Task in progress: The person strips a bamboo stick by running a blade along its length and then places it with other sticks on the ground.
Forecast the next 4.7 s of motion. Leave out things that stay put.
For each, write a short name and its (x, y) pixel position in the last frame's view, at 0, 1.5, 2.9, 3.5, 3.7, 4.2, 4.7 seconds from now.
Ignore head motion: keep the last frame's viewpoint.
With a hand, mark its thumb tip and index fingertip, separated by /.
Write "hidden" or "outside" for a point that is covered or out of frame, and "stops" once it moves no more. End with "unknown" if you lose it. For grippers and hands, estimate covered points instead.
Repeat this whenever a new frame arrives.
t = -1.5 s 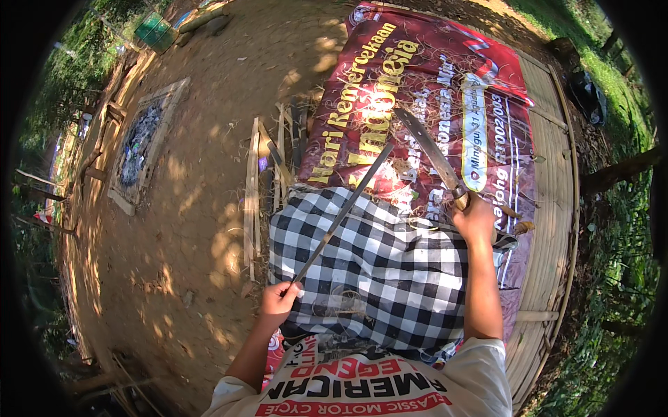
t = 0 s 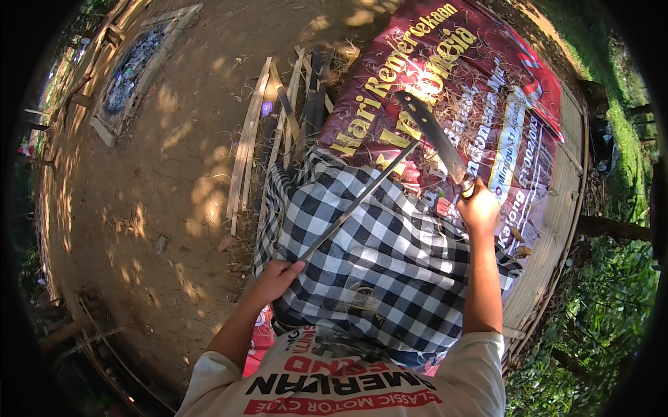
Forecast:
wooden-handled machete with holes in the blade: (445, 149) (342, 205) (473, 159) (345, 193) (365, 176) (526, 184) (383, 179)
long thin bamboo stick: (347, 215) (333, 217) (337, 198) (328, 210) (330, 208) (335, 198) (325, 204)
left hand: (302, 264)/(292, 282) (297, 262)/(289, 270) (294, 256)/(286, 265) (294, 258)/(286, 266) (294, 256)/(287, 264) (292, 253)/(284, 264) (291, 248)/(282, 270)
right hand: (464, 193)/(473, 190) (385, 243)/(394, 234) (482, 216)/(490, 209) (397, 219)/(400, 206) (420, 201)/(423, 191) (513, 230)/(516, 230) (424, 231)/(429, 212)

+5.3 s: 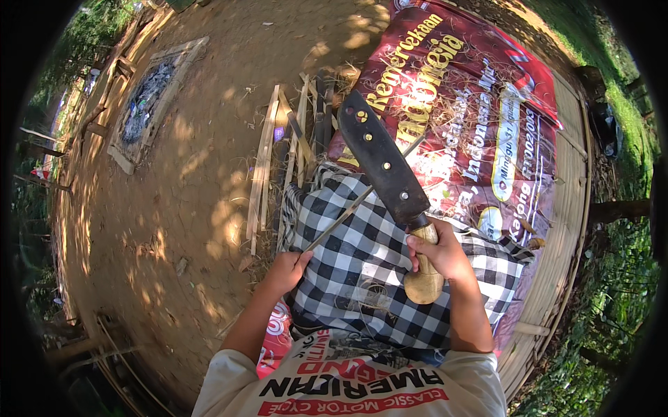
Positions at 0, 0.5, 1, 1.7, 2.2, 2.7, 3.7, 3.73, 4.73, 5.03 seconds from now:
wooden-handled machete with holes in the blade: (397, 185) (402, 193) (380, 221) (368, 238) (377, 235) (377, 239) (433, 207) (431, 204) (419, 206) (408, 212)
long thin bamboo stick: (345, 215) (348, 221) (345, 227) (335, 228) (340, 222) (336, 228) (337, 236) (334, 238) (346, 235) (347, 233)
left hand: (311, 253)/(299, 267) (309, 253)/(298, 267) (309, 253)/(295, 268) (308, 252)/(297, 268) (317, 256)/(301, 269) (326, 256)/(308, 260) (310, 260)/(296, 272) (310, 260)/(296, 272) (317, 262)/(301, 276) (317, 262)/(301, 275)
right hand: (406, 240)/(407, 234) (403, 252)/(405, 242) (398, 278)/(398, 268) (389, 297)/(386, 285) (392, 295)/(388, 280) (390, 299)/(387, 286) (426, 265)/(431, 257) (425, 262)/(431, 255) (418, 269)/(420, 257) (413, 275)/(414, 262)

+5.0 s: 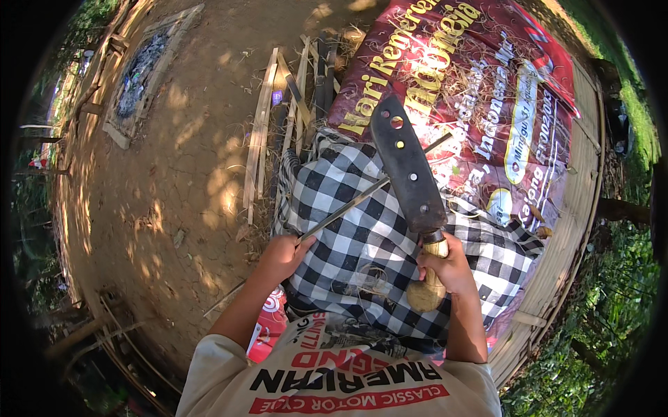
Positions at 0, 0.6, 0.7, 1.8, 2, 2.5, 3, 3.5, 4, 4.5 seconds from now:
wooden-handled machete with holes in the blade: (415, 191) (380, 220) (400, 207) (501, 211) (502, 214) (523, 231) (547, 243) (542, 248) (537, 247) (559, 244)
long thin bamboo stick: (347, 208) (343, 210) (343, 208) (423, 249) (420, 263) (390, 274) (383, 274) (370, 307) (370, 302) (387, 283)
left hand: (313, 240)/(296, 254) (310, 240)/(292, 255) (311, 240)/(292, 253) (405, 267)/(388, 280) (406, 280)/(389, 287) (332, 300)/(328, 290) (286, 269)/(285, 251) (323, 283)/(341, 273) (209, 222)/(201, 192) (266, 326)/(267, 306)
right hand: (417, 262)/(419, 248) (396, 282)/(398, 268) (398, 278)/(399, 265) (440, 250)/(451, 242) (442, 247)/(452, 245) (472, 241)/(475, 240) (500, 246)/(502, 242) (498, 259)/(498, 254) (490, 257)/(495, 251) (516, 248)/(522, 242)

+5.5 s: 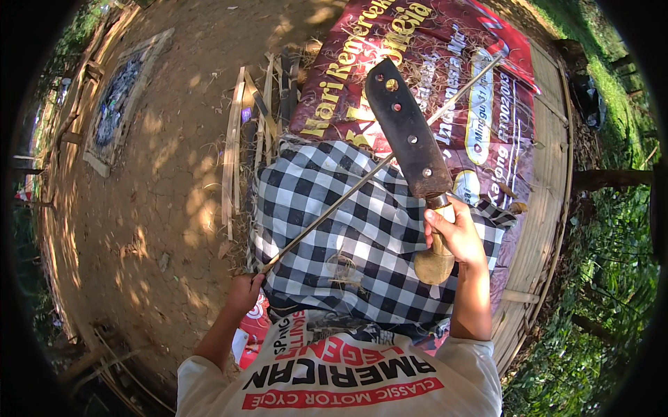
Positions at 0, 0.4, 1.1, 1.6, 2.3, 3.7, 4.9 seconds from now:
wooden-handled machete with holes in the blade: (419, 158) (400, 165) (388, 189) (408, 173) (396, 186) (358, 221) (427, 140)
long thin bamboo stick: (374, 172) (371, 182) (365, 196) (374, 183) (367, 185) (389, 158) (383, 155)
left hand: (261, 274)/(257, 284) (264, 275)/(260, 285) (265, 275)/(262, 285) (268, 275)/(265, 284) (266, 274)/(264, 284) (290, 241)/(282, 246) (276, 252)/(267, 269)
right hand: (424, 212)/(427, 212) (409, 226)/(412, 219) (406, 245)/(405, 234) (410, 243)/(411, 230) (396, 256)/(396, 242) (380, 279)/(378, 264) (428, 190)/(423, 192)

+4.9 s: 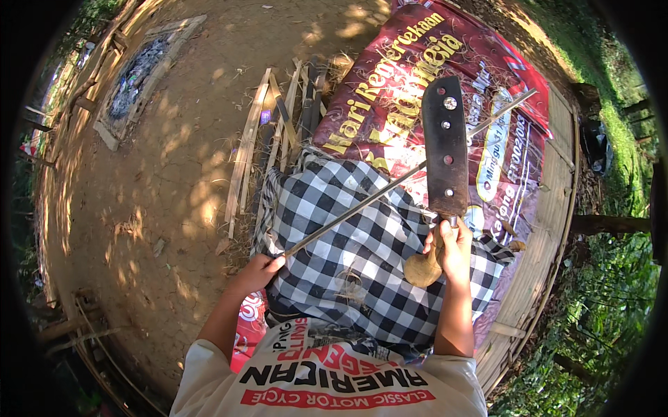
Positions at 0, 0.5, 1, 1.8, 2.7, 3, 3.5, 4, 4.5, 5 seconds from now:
wooden-handled machete with holes in the blade: (447, 174) (439, 173) (443, 173) (342, 238) (434, 198) (409, 205) (413, 190) (352, 220) (357, 213) (319, 249)
long thin bamboo stick: (400, 180) (403, 187) (406, 190) (417, 182) (404, 177) (412, 171) (403, 175) (398, 179) (382, 169) (366, 164)
left hand: (284, 259)/(271, 274) (285, 259)/(270, 277) (286, 257)/(271, 276) (285, 255)/(272, 274) (283, 249)/(264, 267) (285, 249)/(267, 267) (284, 249)/(265, 266) (287, 271)/(268, 272) (290, 276)/(276, 271) (291, 275)/(280, 272)
right hand: (442, 221)/(436, 222) (427, 216)/(431, 218) (434, 227)/(437, 229) (371, 280)/(375, 270) (422, 252)/(427, 252) (412, 257)/(415, 252) (397, 252)/(401, 248) (373, 265)/(376, 258) (363, 270)/(365, 262) (356, 285)/(354, 275)

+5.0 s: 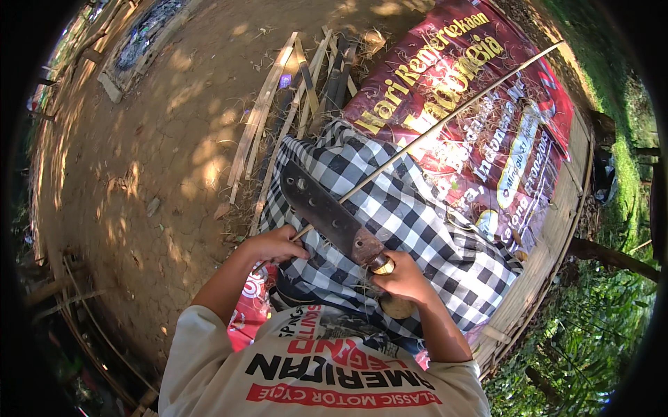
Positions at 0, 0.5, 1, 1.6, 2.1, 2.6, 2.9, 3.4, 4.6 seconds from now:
wooden-handled machete with holes in the blade: (343, 231) (361, 222) (498, 204) (498, 214) (488, 218) (501, 229) (508, 241) (488, 211) (472, 200)
long thin bamboo stick: (405, 150) (404, 147) (423, 134) (468, 181) (467, 189) (442, 205) (428, 191) (423, 188) (426, 187)
left hand: (307, 256)/(295, 250) (308, 255)/(290, 251) (297, 240)/(283, 253) (297, 241)/(283, 247) (295, 241)/(283, 246) (291, 240)/(279, 243) (288, 240)/(275, 241) (284, 242)/(276, 242) (289, 254)/(280, 255)
right hand: (377, 274)/(376, 264) (379, 280)/(378, 270) (458, 254)/(465, 251) (457, 255)/(464, 251) (453, 255)/(459, 251) (469, 257)/(470, 253) (477, 258)/(476, 255) (454, 260)/(461, 255) (459, 260)/(477, 248)

